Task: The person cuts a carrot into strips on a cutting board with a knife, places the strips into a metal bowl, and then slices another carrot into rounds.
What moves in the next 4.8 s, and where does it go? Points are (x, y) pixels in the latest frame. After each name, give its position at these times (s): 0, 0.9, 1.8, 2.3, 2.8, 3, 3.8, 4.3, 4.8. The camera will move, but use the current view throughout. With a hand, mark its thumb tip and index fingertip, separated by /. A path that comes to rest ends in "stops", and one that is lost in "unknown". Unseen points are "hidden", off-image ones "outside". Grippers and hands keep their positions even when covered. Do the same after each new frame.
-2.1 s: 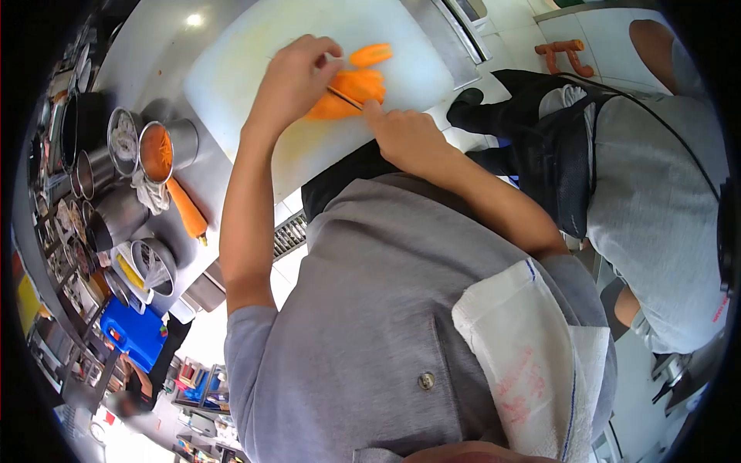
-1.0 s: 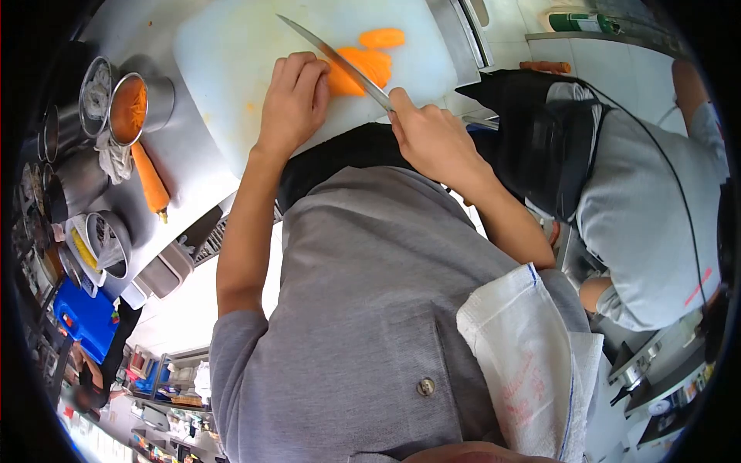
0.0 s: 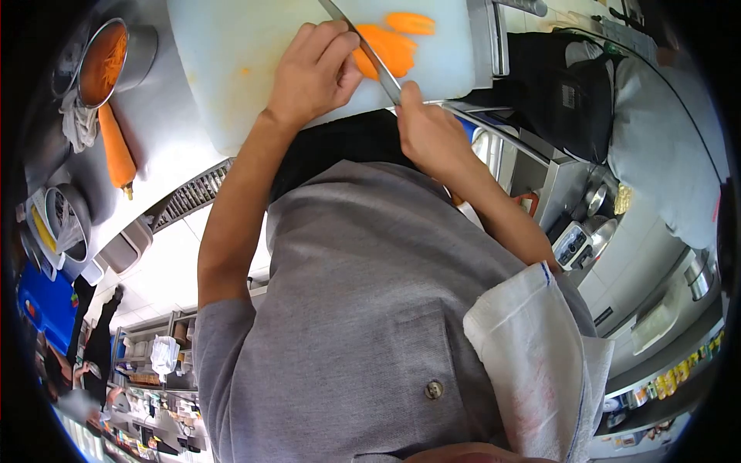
knife with yellow handle: (381, 69) (383, 69) (372, 68) (371, 67) (391, 83) (383, 75) (372, 70) (386, 83) (363, 67)
right hand: (404, 115)/(408, 103) (407, 120)/(409, 101) (386, 106)/(393, 94) (388, 105)/(397, 94) (418, 133)/(430, 124) (408, 122)/(414, 108) (393, 113)/(399, 97) (411, 133)/(424, 123) (375, 106)/(384, 94)

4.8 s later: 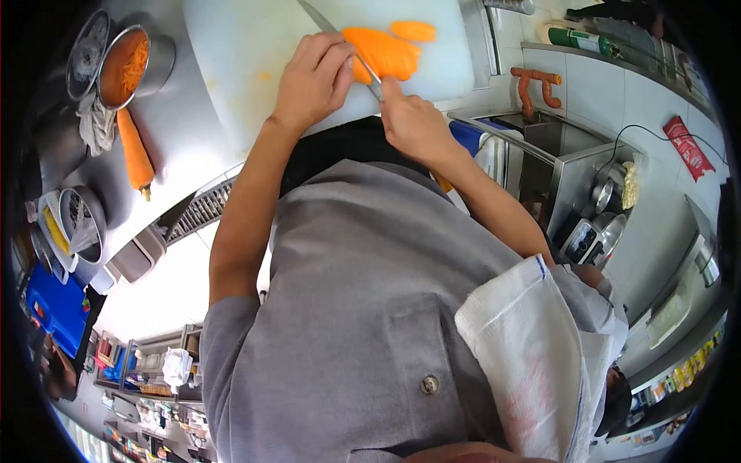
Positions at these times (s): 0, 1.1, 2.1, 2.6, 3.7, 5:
knife with yellow handle: (369, 73) (385, 81) (366, 73) (379, 79) (359, 72) (353, 72)
peeled carrot chunk: (359, 71) (359, 69) (352, 69) (354, 71) (349, 71) (344, 70)
left hand: (348, 61)/(353, 48) (342, 53)/(347, 45) (336, 59)/(340, 47) (336, 59)/(341, 45) (334, 60)/(338, 49) (336, 65)/(334, 50)
right hand: (382, 109)/(390, 97) (414, 128)/(421, 114) (383, 109)/(390, 95) (408, 124)/(418, 111) (382, 113)/(383, 95) (377, 111)/(377, 94)

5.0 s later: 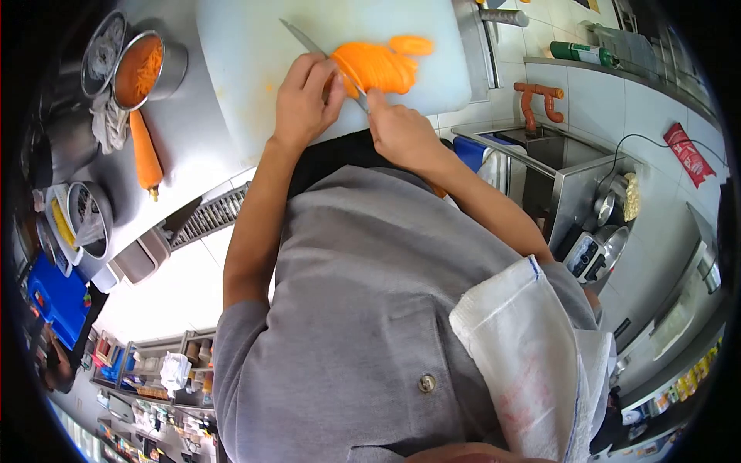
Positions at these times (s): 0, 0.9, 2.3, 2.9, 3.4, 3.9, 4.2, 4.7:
right hand: (377, 123)/(378, 107) (391, 125)/(395, 111) (376, 118)/(387, 105) (367, 122)/(369, 102) (374, 124)/(372, 102) (391, 120)/(395, 106) (392, 122)/(397, 106) (388, 115)/(393, 100)

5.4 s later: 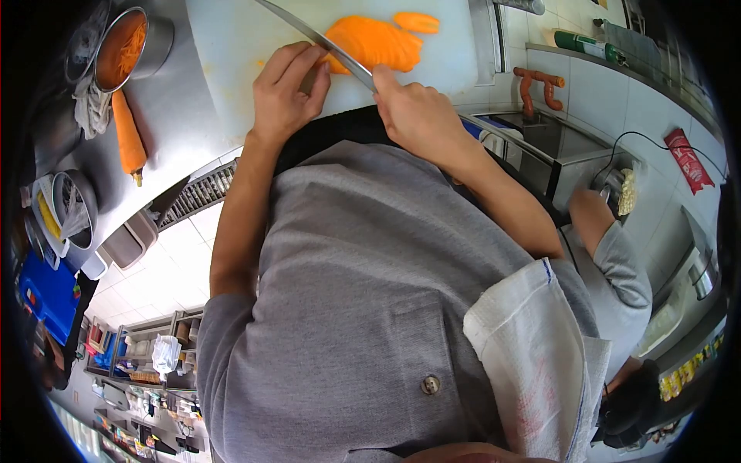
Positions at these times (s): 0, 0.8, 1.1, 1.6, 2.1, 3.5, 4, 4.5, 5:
knife with yellow handle: (350, 64) (341, 68) (342, 70) (382, 56) (495, 66) (493, 33) stops
peeled carrot chunk: (333, 64) (331, 63) (328, 64) (253, 57) (227, 46) stops
pile of carrot slices: (377, 43) (377, 43) (377, 43) (377, 43) (390, 53) (386, 54) (394, 53) (370, 45) (382, 49)
left hand: (322, 61)/(321, 50) (325, 62)/(322, 49) (326, 68)/(322, 53) (264, 56)/(252, 42) (401, 27)/(405, 1) (396, 71)/(406, 40) (406, 69)/(425, 35) (408, 64)/(422, 48) (388, 69)/(409, 33)
right hand: (378, 100)/(384, 86) (372, 92)/(369, 76) (371, 97)/(371, 82) (384, 94)/(394, 80) (473, 87)/(482, 83) (421, 30)/(426, 22) (436, 39)/(431, 30) (459, 47)/(461, 39) (420, 66)/(420, 47)

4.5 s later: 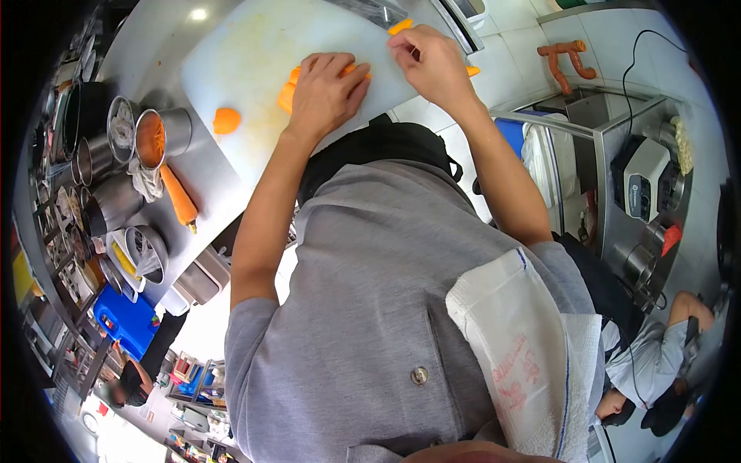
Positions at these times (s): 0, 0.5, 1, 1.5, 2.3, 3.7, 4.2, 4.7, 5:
knife with yellow handle: (393, 20) (393, 20) (393, 20) (390, 20) (344, 75) (338, 87) (327, 91) stops
pile of carrot slices: (324, 83) (336, 83) (333, 89) (333, 93) (342, 94) (339, 93) (343, 92) (344, 92) (332, 95)
left hand: (365, 84)/(368, 65) (352, 96)/(351, 58) (345, 101)/(353, 70) (345, 96)/(350, 62) (338, 90)/(337, 84) (339, 91)/(340, 80) (338, 93)/(337, 86) (334, 90)/(332, 86) (317, 86)/(316, 81)
right hand: (395, 48)/(393, 41) (374, 82)/(363, 66) (372, 92)/(367, 85) (420, 57)/(407, 25) (390, 102)/(397, 89) (386, 111)/(393, 103) (385, 115)/(390, 107) (375, 117)/(388, 112) (369, 114)/(382, 110)

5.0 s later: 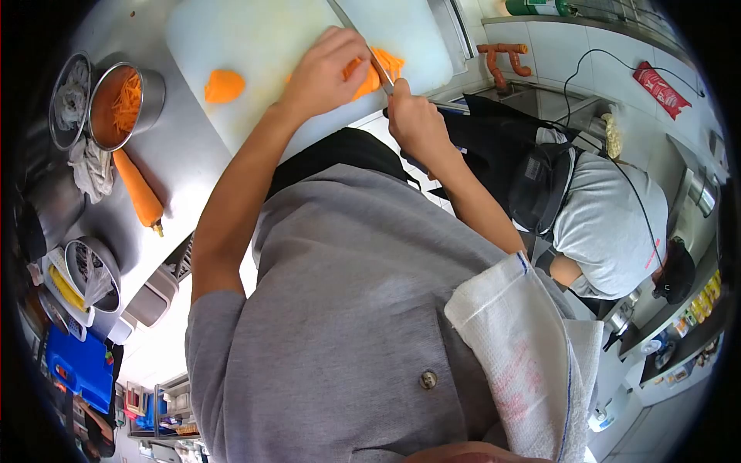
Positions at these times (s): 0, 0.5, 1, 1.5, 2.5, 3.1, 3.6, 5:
knife with yellow handle: (381, 74) (379, 72) (378, 73) (381, 78) (370, 77) (374, 67) (363, 67) (359, 78)
left hand: (363, 63)/(363, 58) (353, 68)/(359, 60) (354, 71)/(360, 63) (353, 72)/(360, 64) (353, 68)/(356, 62) (332, 84)/(342, 72) (333, 77)/(345, 64) (329, 81)/(338, 69)
right hand: (389, 100)/(402, 98) (396, 104)/(400, 96) (391, 105)/(397, 98) (392, 107)/(406, 105) (377, 100)/(391, 97) (391, 94)/(402, 93) (377, 100)/(383, 89) (374, 115)/(382, 100)

